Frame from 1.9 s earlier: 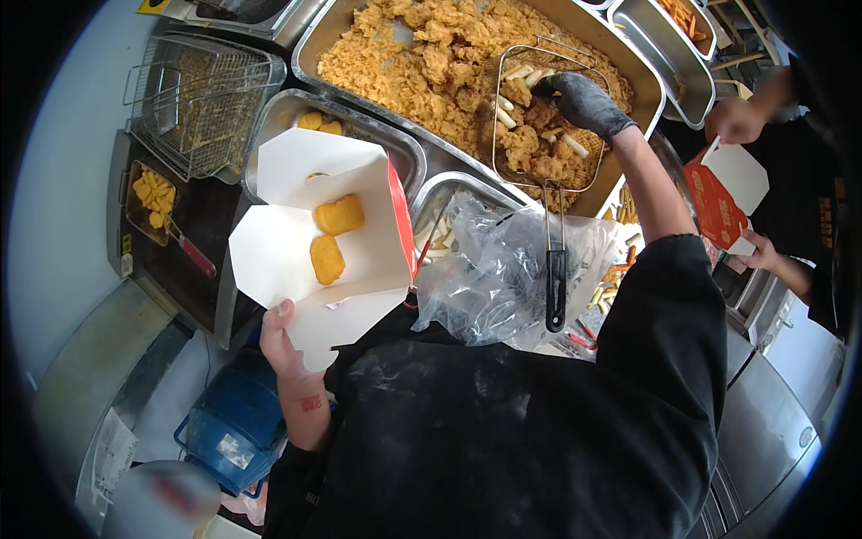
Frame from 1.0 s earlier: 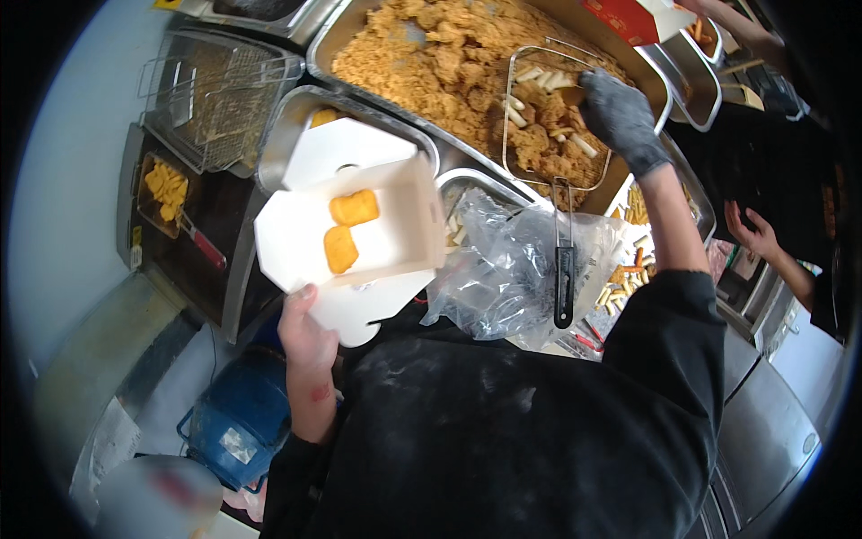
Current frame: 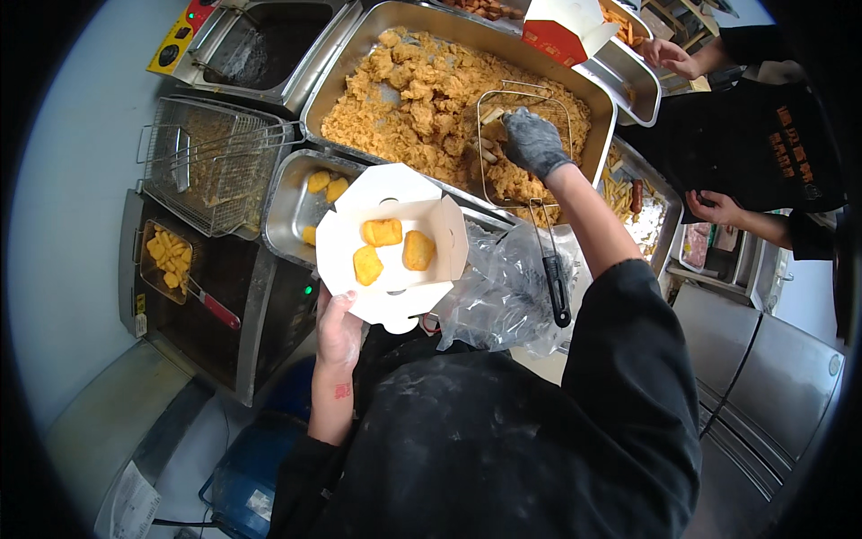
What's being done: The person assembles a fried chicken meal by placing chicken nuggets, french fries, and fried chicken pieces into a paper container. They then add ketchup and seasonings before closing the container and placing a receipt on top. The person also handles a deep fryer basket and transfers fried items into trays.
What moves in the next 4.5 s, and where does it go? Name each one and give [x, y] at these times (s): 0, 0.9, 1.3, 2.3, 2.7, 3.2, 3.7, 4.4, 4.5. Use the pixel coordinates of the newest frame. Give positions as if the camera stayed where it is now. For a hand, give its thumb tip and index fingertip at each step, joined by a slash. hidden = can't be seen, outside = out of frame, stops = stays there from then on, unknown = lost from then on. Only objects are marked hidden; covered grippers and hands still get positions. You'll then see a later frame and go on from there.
small red and white paper box: [392, 248] [415, 241] [426, 235] [416, 236] [501, 131] outside stops
wire fry basket with black handle: [524, 148] [524, 148] [524, 148] [524, 148] [524, 148] [524, 148] [524, 148] [537, 169] [541, 167]
curled white paper receipt: hidden hidden hidden [368, 321] [466, 215] [544, 79] [385, 245] [604, 118] [612, 116]
golden chicken nugget: [419, 249] [430, 246] [438, 238] [444, 231] hidden hidden hidden hidden hidden
fried chicken piece: hidden [513, 142] [483, 142] [417, 235] [483, 146] hidden hidden hidden hidden
fried chicken piece: hidden hidden hidden [481, 163] [514, 154] hidden hidden hidden hidden
mixed portion of fried chicken, fries and rice cakes: [519, 164] [519, 164] [519, 164] [519, 164] [519, 164] [519, 164] [519, 164] [546, 187] [551, 185]
left hand: [347, 291]/[348, 255] [366, 283]/[357, 247] [376, 273]/[366, 235] [379, 267]/[375, 231] [439, 149]/[450, 125] [524, 28]/[534, 40] [360, 211]/[364, 183] [609, 119]/[615, 89] [614, 120]/[619, 91]
right hand: [513, 140]/[513, 124] [521, 177]/[512, 160] [529, 159]/[514, 114] [522, 150]/[536, 137] [646, 241]/[631, 224] [637, 296]/[631, 279] [568, 220]/[562, 211] [561, 256]/[527, 263] [561, 256]/[527, 263]

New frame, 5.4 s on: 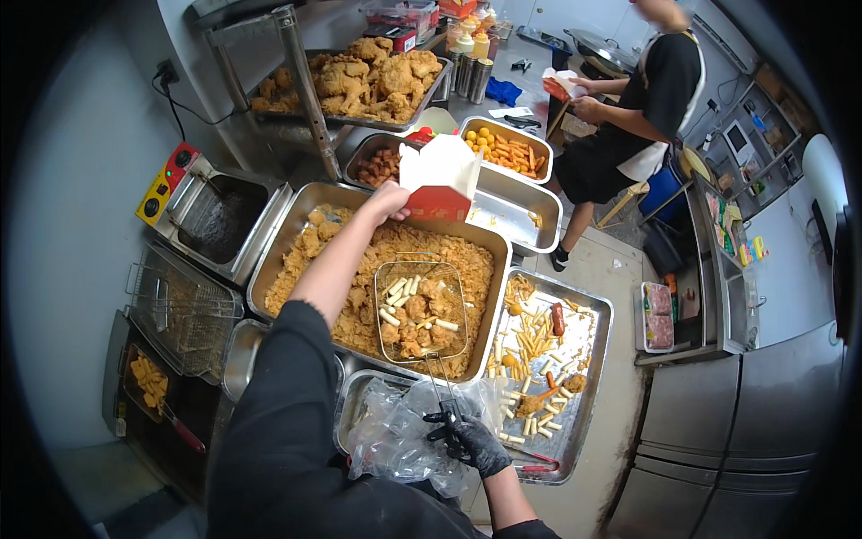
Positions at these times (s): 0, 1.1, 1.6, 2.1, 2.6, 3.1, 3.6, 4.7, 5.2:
large red and white paper box: [439, 181] [326, 365] [418, 311] [420, 301] [410, 319] [235, 394] [236, 439] [292, 442] [392, 486]
wire fry basket with black handle: [420, 310] [423, 278] [482, 223] [463, 229] [569, 207] [447, 288] [443, 295] stops
mixed portion of fried chicken, fries and rice cakes: [419, 315] [405, 289] [469, 250] [405, 301] [387, 337] [237, 401] [235, 439] [270, 449] [392, 499]
left hand: [411, 193]/[412, 202] [275, 401]/[302, 378] [365, 323]/[370, 286] [370, 318]/[386, 284] [334, 366]/[351, 324] [210, 447]/[215, 414] [221, 496]/[226, 468] [234, 467]/[253, 429] [308, 493]/[343, 471]
right hand: [448, 412]/[429, 417] [455, 422]/[447, 414] [450, 419]/[467, 397] [449, 417]/[466, 396] [455, 417]/[477, 391] [487, 374]/[473, 388] [362, 274]/[356, 267] [342, 473]/[328, 446] [555, 533]/[566, 530]

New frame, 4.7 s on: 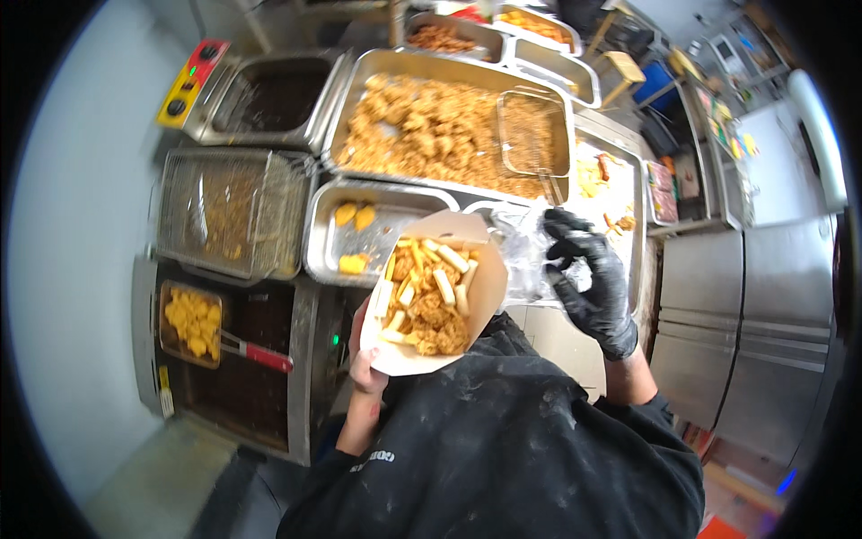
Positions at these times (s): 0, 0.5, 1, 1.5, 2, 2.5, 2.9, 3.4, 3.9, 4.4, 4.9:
large red and white paper box: [434, 292] [548, 324] [688, 368] [729, 313] [745, 244] [717, 158] [676, 93] [609, 36] [566, 30] stops
mixed portion of fried chicken, fries and rice cakes: [430, 296] [542, 328] [679, 369] [720, 316] [738, 247] [712, 163] [671, 99] [607, 43] [563, 35] stops
left hand: [371, 349]/[377, 297] [461, 349]/[482, 316] [651, 352]/[653, 338] [697, 314]/[703, 300] [724, 246]/[719, 233] [702, 176]/[690, 159] [673, 118]/[651, 103] [618, 68]/[595, 61] [573, 57]/[557, 60] [583, 66]/[573, 68] [577, 68]/[571, 65]
right hand: [554, 267]/[551, 228] [636, 370]/[643, 367] [650, 392]/[653, 388] [666, 358]/[661, 356] [672, 304]/[666, 306] [674, 226]/[670, 226] [657, 140]/[653, 137] [630, 109]/[628, 111] [591, 60]/[587, 60] [610, 83]/[608, 86] [604, 50]/[600, 51]

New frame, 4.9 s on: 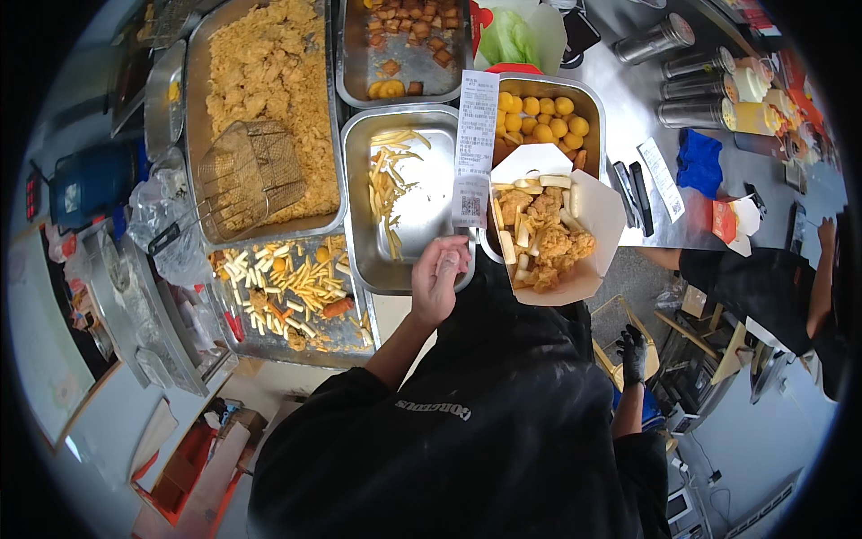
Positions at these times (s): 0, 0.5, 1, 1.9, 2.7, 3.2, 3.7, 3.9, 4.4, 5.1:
black stapler: [633, 198] [633, 198] [633, 198] [633, 198] [633, 198] [633, 198] [633, 198] [633, 198] [633, 198] [656, 154]
left hand: [451, 252]/[465, 240] [424, 219]/[438, 205] [424, 212]/[439, 199] [432, 197]/[445, 181] [392, 206]/[406, 185] [333, 228]/[343, 197] [332, 344]/[319, 293] [415, 346]/[383, 297] [459, 387]/[429, 348] [482, 239]/[446, 229]
right hand: [625, 335]/[626, 327] [609, 344]/[609, 336] [604, 347]/[602, 342] [597, 364]/[596, 356] [610, 338]/[619, 329] [667, 239]/[689, 221] [673, 162]/[684, 146] [676, 155]/[681, 141] [645, 185]/[653, 159] [637, 174]/[644, 154]

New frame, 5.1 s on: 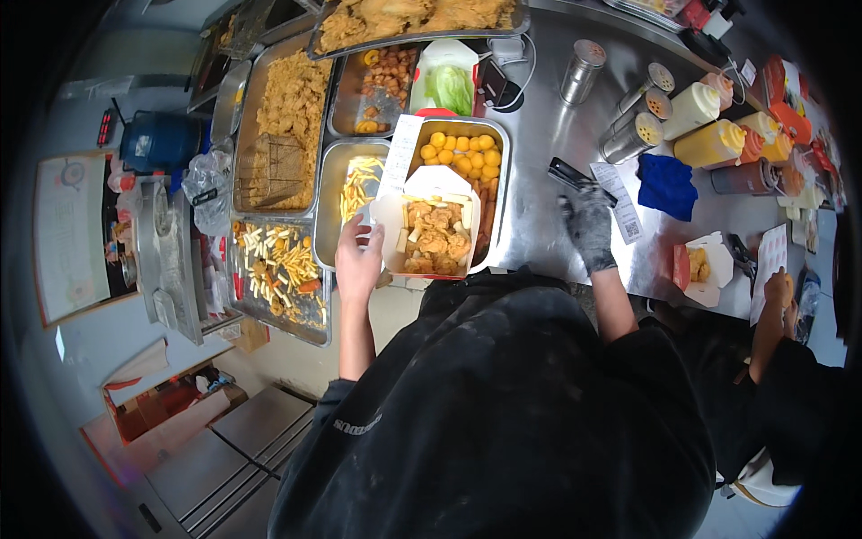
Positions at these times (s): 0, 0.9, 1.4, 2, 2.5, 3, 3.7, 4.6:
large red and white paper box: [428, 225] [565, 234] [555, 224] stops
mixed portion of fried chicken, fries and rice cakes: [436, 236] [565, 234] [552, 223] stops
black stapler: [580, 182] [608, 251] [587, 156] stops
red ketchup squeeze bottle: [745, 144] [745, 144] [745, 144] [727, 148] [727, 135] [757, 164] [832, 296] [615, 144]
left hand: [378, 227]/[364, 221] [539, 232]/[522, 234] [525, 206]/[512, 207] [478, 199]/[471, 190] [501, 197]/[495, 189] [508, 199]/[500, 190] [489, 215]/[486, 201] [427, 214]/[427, 203]
right hand: [563, 202]/[571, 184] [604, 245]/[607, 254] [613, 218]/[611, 221] [712, 163]/[705, 159] [718, 145]/[713, 138] [727, 137]/[730, 133] [822, 311]/[829, 313] [582, 146]/[629, 119]

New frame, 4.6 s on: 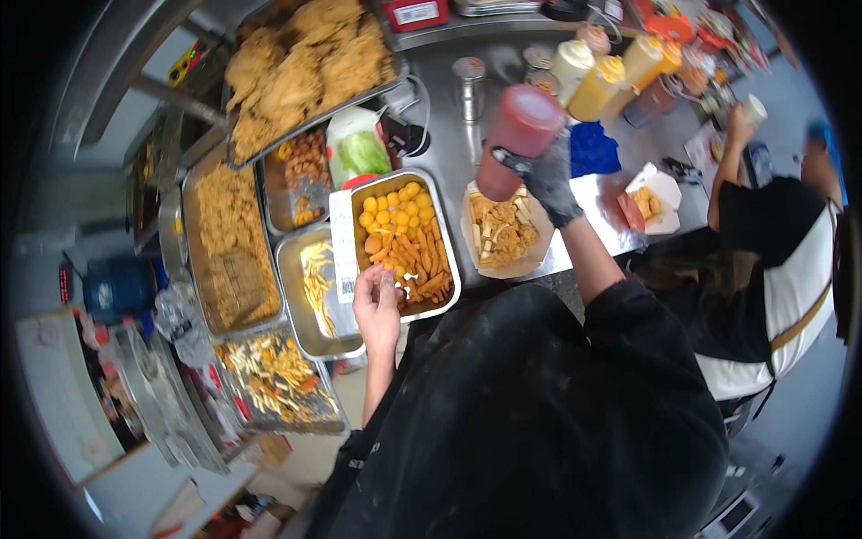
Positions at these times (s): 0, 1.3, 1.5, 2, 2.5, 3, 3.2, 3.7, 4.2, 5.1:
red ketchup squeeze bottle: [517, 140] [531, 151] [543, 158] [538, 158] [525, 130] [555, 119] [538, 137] [530, 135] [531, 132] [551, 135]
left hand: [387, 276]/[382, 266] [362, 274]/[358, 265] [363, 276]/[360, 266] [369, 271]/[366, 261] [363, 279]/[362, 270] [362, 283]/[359, 273] [363, 284]/[360, 274] [351, 288]/[348, 278] [345, 280]/[342, 267] [352, 274]/[351, 261]
right hand: [492, 156]/[522, 112] [508, 154]/[561, 112] [520, 158]/[569, 122] [517, 160]/[571, 123] [361, 158]/[364, 154] [355, 160]/[356, 158] [345, 162]/[346, 160] [363, 90]/[363, 86] [521, 117]/[557, 106] [534, 122]/[579, 112]

